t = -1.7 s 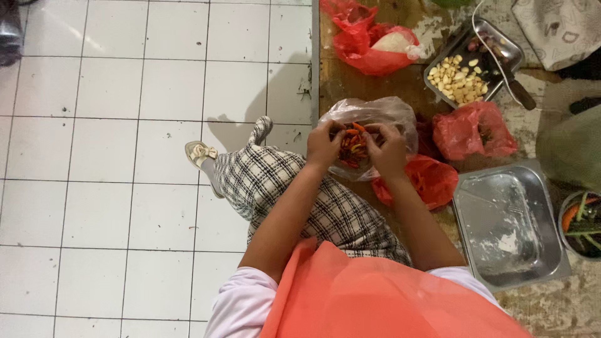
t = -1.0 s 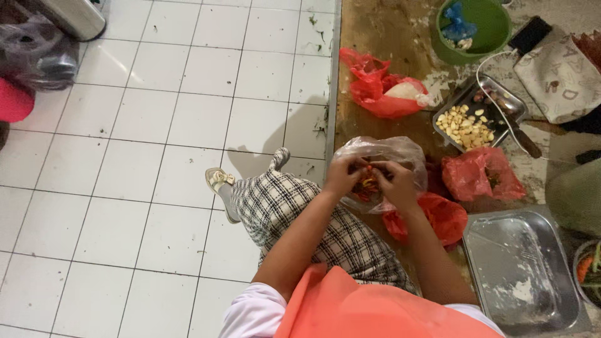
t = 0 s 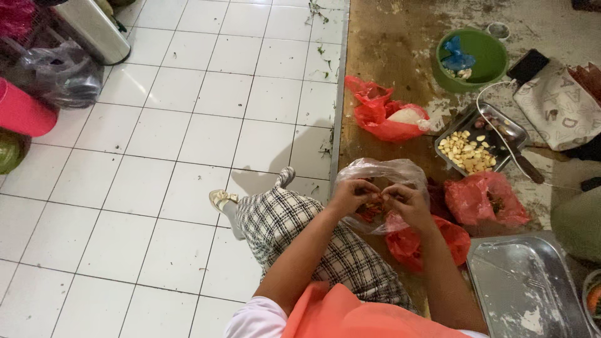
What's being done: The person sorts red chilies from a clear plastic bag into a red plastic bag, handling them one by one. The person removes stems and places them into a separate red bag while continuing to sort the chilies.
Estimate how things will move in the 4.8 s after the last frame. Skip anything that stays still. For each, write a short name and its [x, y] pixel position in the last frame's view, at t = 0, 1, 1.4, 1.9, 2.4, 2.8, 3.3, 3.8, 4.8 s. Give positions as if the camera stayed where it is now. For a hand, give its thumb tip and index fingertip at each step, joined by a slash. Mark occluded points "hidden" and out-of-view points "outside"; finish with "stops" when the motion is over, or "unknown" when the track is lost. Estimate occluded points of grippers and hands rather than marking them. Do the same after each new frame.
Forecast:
left hand: [377, 197]/[378, 190] [372, 191]/[373, 184] [376, 195]/[376, 190] [377, 196]/[377, 194] [372, 200]/[374, 196] [374, 199]/[372, 196] [377, 206]/[380, 198] [373, 200]/[372, 193] [371, 195]/[365, 186]
right hand: [385, 198]/[383, 196] [379, 195]/[377, 193] [383, 198]/[381, 195] [415, 196]/[412, 190] [497, 199]/[509, 193] [391, 211]/[393, 196] [392, 205]/[394, 199] [444, 243]/[447, 229] [425, 240]/[433, 231]

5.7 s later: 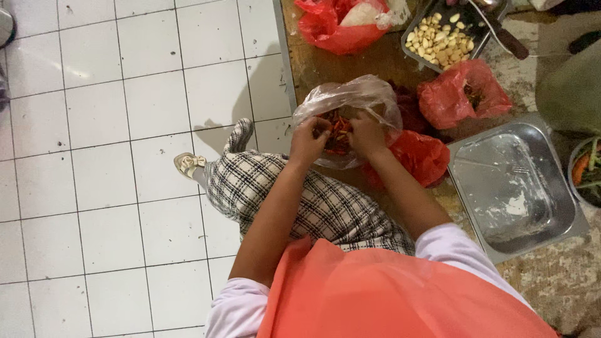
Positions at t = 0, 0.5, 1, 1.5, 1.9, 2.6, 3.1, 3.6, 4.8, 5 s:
red chili: hidden [337, 133] [341, 129] [343, 128] [343, 128] [347, 130] [346, 132] [348, 131] [383, 127] [406, 122]
left hand: [329, 130]/[328, 124] [335, 133]/[333, 128] [335, 138]/[335, 126] [340, 135]/[336, 127] [342, 130]/[339, 125] [344, 131]/[343, 128] [343, 135]/[343, 135] [344, 137]/[344, 135] [333, 131]/[332, 123] [319, 127]/[317, 113]
right hand: [350, 134]/[353, 127] [341, 137]/[343, 131] [346, 135]/[349, 129] [347, 132]/[353, 128] [347, 127]/[352, 125] [351, 132]/[351, 127] [351, 132]/[349, 132] [353, 130]/[350, 130] [389, 128]/[390, 120] [409, 125]/[412, 117]

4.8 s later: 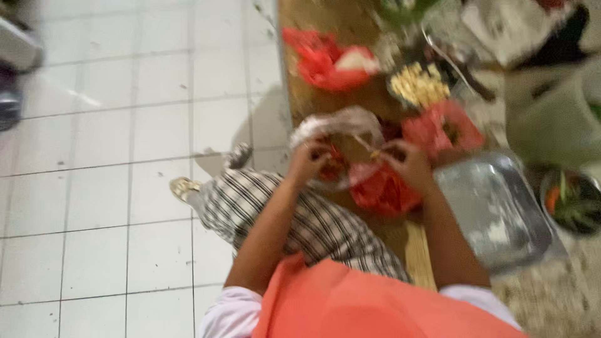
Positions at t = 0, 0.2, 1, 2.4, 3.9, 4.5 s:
red chili: [376, 154] [396, 152] hidden hidden hidden hidden
left hand: [329, 156]/[329, 148] [317, 150]/[316, 138] [326, 150]/[326, 145] [330, 152]/[328, 147] [331, 153]/[327, 150] [332, 155]/[327, 152]
right hand: [382, 155]/[383, 149] [399, 154]/[402, 147] [345, 159]/[340, 154] [336, 149]/[332, 143] [337, 148]/[339, 147] [348, 141]/[353, 134]

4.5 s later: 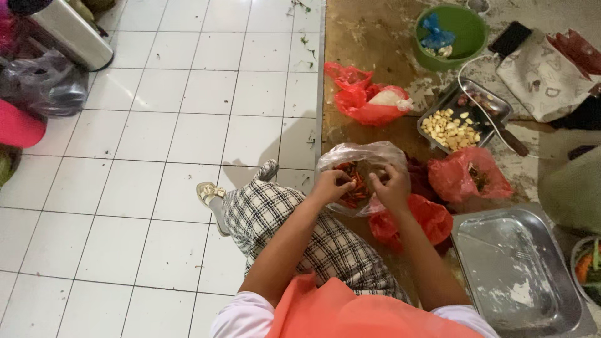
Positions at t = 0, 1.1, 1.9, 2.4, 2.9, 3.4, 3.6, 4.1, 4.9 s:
left hand: [354, 185]/[348, 181] [358, 179]/[353, 169] [353, 182]/[352, 174] [353, 181]/[351, 174] [351, 182]/[350, 176] [351, 182]/[349, 176] [350, 182]/[349, 175] [355, 181]/[351, 174] [353, 173]/[355, 163]
right hand: [371, 173]/[377, 167] [382, 195]/[382, 187] [374, 180]/[376, 175] [366, 196]/[363, 193] [366, 196]/[364, 194] [369, 197]/[370, 193] [369, 179]/[373, 176] [356, 175]/[356, 173] [366, 182]/[365, 179]

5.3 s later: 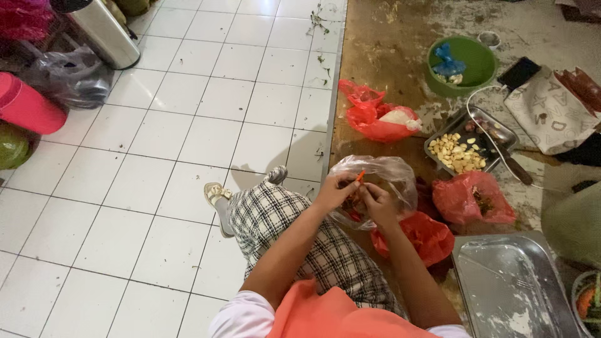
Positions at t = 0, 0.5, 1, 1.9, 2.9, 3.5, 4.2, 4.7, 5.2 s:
orange-red chili: [360, 177] [363, 186] [364, 192] [362, 191] [364, 193] [365, 187] [360, 178] [363, 189] [363, 191]
left hand: [358, 183]/[359, 179] [362, 192]/[360, 185] [362, 198]/[360, 191] [361, 196]/[360, 190] [361, 197]/[360, 188] [361, 193]/[360, 181] [358, 183]/[359, 181] [361, 195]/[361, 188] [360, 197]/[360, 190]
right hand: [361, 188]/[357, 187] [368, 190]/[369, 188] [367, 196]/[370, 193] [368, 188]/[368, 188] [372, 191]/[374, 190] [376, 189]/[374, 190] [366, 185]/[364, 185] [366, 183]/[366, 182] [367, 191]/[370, 188]

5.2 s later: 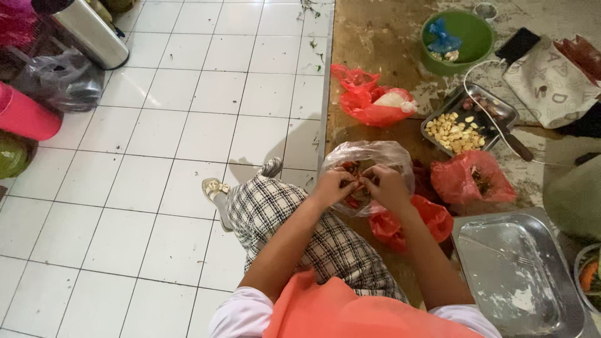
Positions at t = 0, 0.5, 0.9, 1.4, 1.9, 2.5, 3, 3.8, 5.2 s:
orange-red chili: [358, 179] [359, 183] [360, 186] [397, 209] hidden hidden hidden hidden hidden
left hand: [356, 186]/[355, 178] [354, 184]/[351, 182] [363, 185]/[360, 181] [400, 211]/[399, 207] [393, 203]/[393, 197] [347, 182]/[346, 177] [345, 183]/[343, 178] [352, 187]/[352, 174] [354, 184]/[354, 179]
right hand: [362, 179]/[365, 175] [363, 182]/[366, 180] [438, 169]/[439, 170] [488, 184]/[503, 174] [467, 180]/[471, 171] [350, 186]/[351, 183] [358, 195]/[359, 192] [364, 182]/[366, 171] [384, 169]/[382, 168]

